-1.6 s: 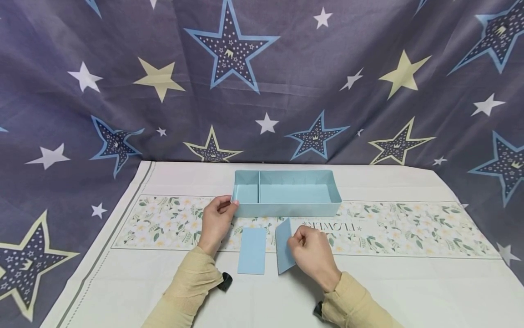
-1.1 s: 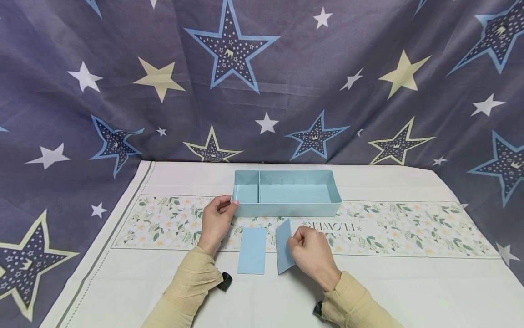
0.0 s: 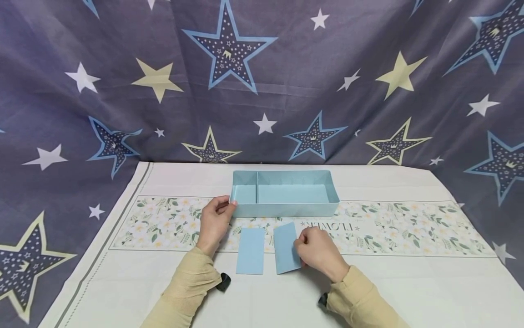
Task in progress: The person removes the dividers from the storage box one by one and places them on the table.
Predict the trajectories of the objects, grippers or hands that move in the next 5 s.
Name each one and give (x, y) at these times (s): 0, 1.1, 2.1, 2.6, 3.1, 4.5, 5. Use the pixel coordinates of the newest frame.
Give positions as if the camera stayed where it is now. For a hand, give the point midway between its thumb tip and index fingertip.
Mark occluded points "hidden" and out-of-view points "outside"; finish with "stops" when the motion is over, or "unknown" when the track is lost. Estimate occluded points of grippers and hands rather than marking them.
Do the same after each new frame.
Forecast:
right hand: (293, 246) (293, 249) (293, 249) (292, 246) (287, 235) (271, 215) (264, 210)

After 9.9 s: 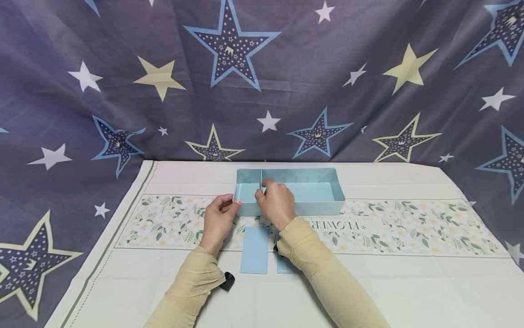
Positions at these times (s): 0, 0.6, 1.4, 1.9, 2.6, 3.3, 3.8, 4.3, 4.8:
light blue plastic divider: (262, 183) (262, 181) (263, 179) (262, 179) (264, 177) (267, 174) (267, 173) (267, 174) (272, 177)
right hand: (255, 186) (255, 185) (258, 183) (259, 180) (265, 174) (267, 171) (268, 170) (269, 172) (274, 177)

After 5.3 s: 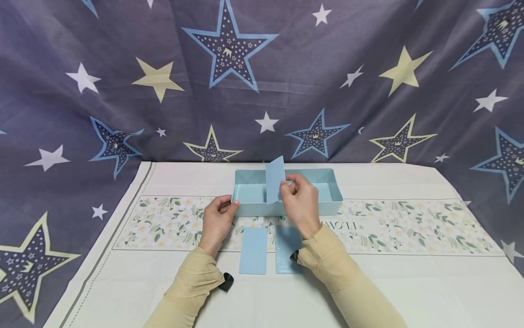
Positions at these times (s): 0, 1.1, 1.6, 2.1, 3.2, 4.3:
light blue plastic divider: (275, 179) (282, 189) (288, 196) (291, 203) (305, 221) (319, 238)
right hand: (277, 180) (285, 188) (291, 195) (295, 203) (310, 220) (323, 237)

